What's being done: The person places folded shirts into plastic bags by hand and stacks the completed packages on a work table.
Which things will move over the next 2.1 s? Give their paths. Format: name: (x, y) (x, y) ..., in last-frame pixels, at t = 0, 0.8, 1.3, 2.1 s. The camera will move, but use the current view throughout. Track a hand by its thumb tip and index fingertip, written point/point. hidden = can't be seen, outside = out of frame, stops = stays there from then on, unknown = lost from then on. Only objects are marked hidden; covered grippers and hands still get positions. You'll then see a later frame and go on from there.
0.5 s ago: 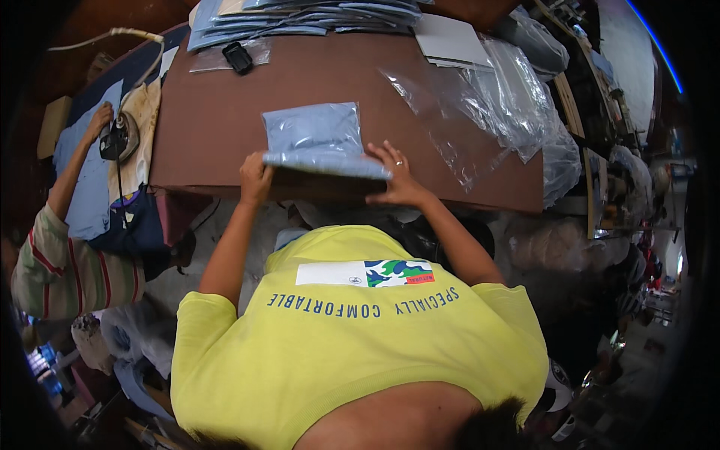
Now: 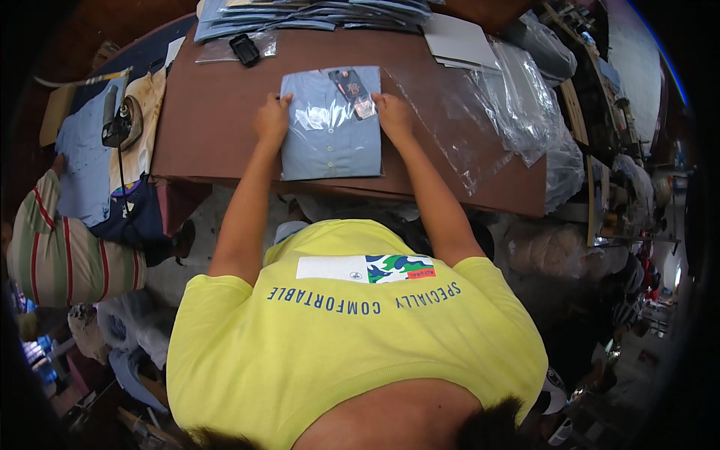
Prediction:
blue folded shirt in clear plastic bag: (331, 124) (331, 122) (334, 115) (344, 81)
left hand: (288, 95)/(275, 100) (340, 114)/(335, 92) (329, 102)/(313, 81) (304, 104)/(299, 88)
right hand: (374, 94)/(382, 100) (344, 113)/(350, 92) (358, 101)/(371, 81) (374, 99)/(381, 88)

